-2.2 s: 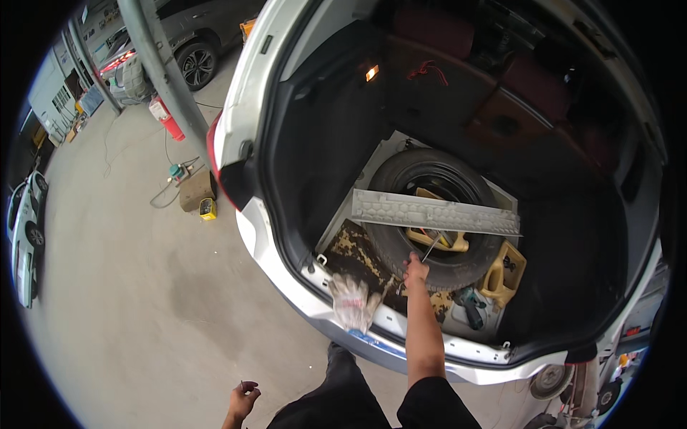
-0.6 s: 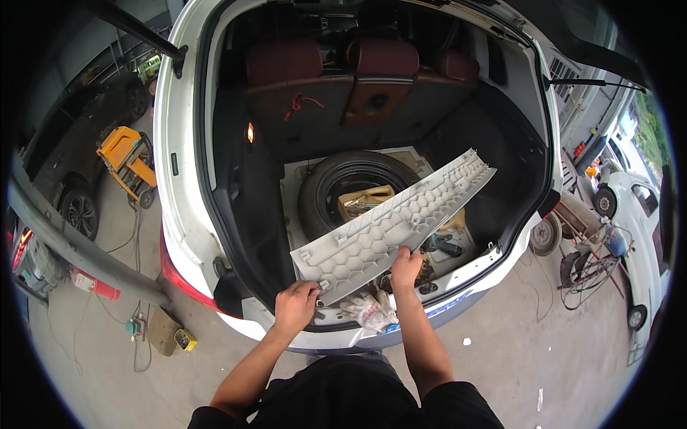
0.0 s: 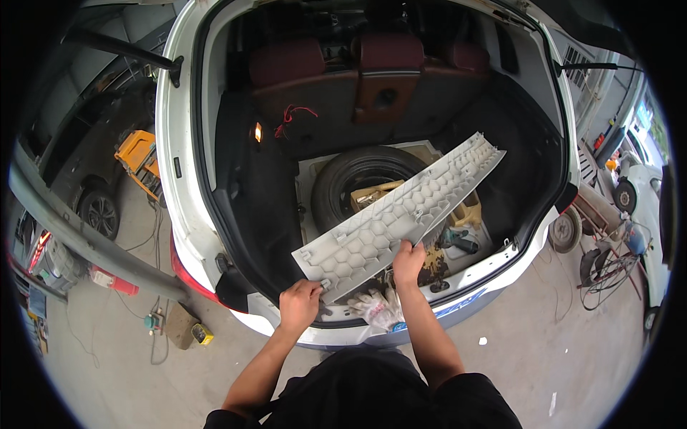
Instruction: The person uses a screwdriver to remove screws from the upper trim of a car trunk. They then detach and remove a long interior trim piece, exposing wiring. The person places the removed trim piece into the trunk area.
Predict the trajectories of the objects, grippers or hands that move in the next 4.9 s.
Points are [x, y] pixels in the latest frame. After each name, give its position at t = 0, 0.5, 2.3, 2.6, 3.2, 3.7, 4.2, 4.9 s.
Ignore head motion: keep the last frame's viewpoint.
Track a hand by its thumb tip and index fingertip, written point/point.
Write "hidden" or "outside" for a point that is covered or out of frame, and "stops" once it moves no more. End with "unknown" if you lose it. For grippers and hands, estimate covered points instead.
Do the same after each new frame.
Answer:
metal pry tool: hidden hidden hidden [354, 116] [312, 7] [304, 4] outside outside
blue-handled screwdriver: hidden hidden [286, 402] [227, 194] [206, 137] [202, 138] [201, 139] [256, 44]
left hand: [320, 289]/[317, 287] [324, 294]/[322, 293] [297, 402]/[296, 402] [243, 202]/[247, 204] [223, 135]/[226, 141] [222, 136]/[224, 145] [221, 136]/[223, 145] [258, 26]/[263, 25]
right hand: [406, 241]/[406, 237] [411, 245]/[413, 241] [390, 226]/[388, 230] [358, 129]/[358, 124] [321, 13]/[314, 3] [319, 9]/[310, 1] [309, 2]/outside [293, 1]/[310, 2]

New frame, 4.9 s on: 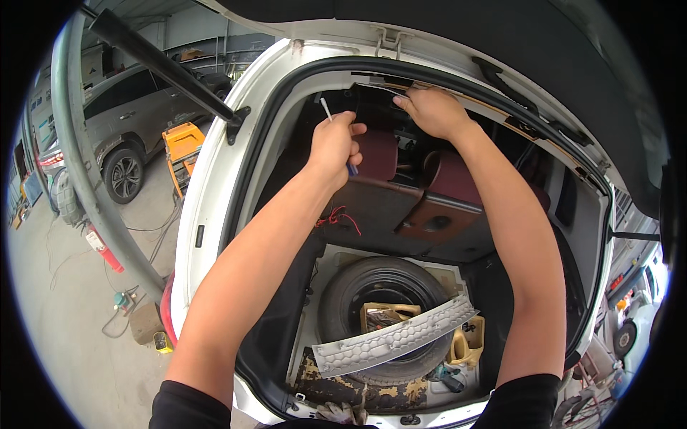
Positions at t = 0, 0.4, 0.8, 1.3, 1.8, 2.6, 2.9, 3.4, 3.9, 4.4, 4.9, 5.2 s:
metal pry tool: [399, 95] [405, 100] [403, 100] [401, 98] [394, 102] [408, 107] [401, 101] [400, 99] [403, 93] [402, 124] [388, 188] [398, 176]
blue-handled screwdriver: [338, 137] [353, 121] [351, 120] [355, 114] [351, 111] [353, 128] [351, 118] [358, 113] [356, 115] [361, 129] [331, 221] [362, 231]
left hand: [349, 116]/[355, 115] [361, 96]/[363, 90] [360, 96]/[364, 88] [360, 86]/[370, 87] [354, 83]/[359, 83] [361, 100]/[367, 96] [356, 89]/[365, 86] [366, 81]/[371, 85] [369, 92]/[372, 93] [375, 105]/[378, 104] [338, 195]/[342, 208] [370, 204]/[373, 217]
right hand: [399, 100]/[414, 106] [401, 104]/[417, 113] [399, 103]/[413, 113] [401, 104]/[415, 103] [407, 109]/[411, 109] [406, 115]/[422, 121] [400, 108]/[416, 113] [411, 105]/[416, 107] [416, 103]/[420, 102] [404, 133]/[416, 137] [377, 235]/[388, 233] [401, 155]/[393, 149]

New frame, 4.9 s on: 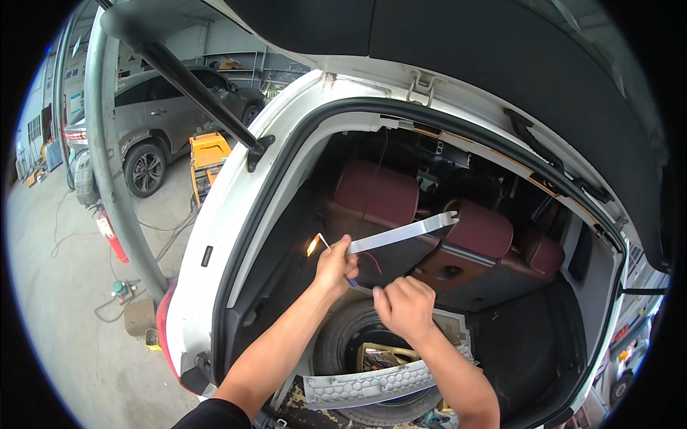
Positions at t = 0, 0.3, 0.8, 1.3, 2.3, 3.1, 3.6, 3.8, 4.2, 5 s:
metal pry tool: [399, 234] [412, 223] [405, 145] [398, 136] [376, 349] [362, 420] stops
blue-handled screwdriver: [338, 261] [368, 275] [362, 173] [372, 158] [326, 322] [287, 390] [287, 382] [287, 382] [289, 383] [290, 398]
left hand: [348, 235]/[350, 248] [380, 248]/[382, 261] [376, 149]/[377, 141] [382, 125]/[395, 135] [338, 320]/[343, 324] [296, 393]/[296, 394] [297, 383]/[293, 385] stops
right hand: [381, 283]/[394, 282] [417, 204]/[409, 197] [407, 151]/[415, 155] [405, 155]/[411, 150] [365, 340]/[368, 340] [365, 399]/[364, 404] stops

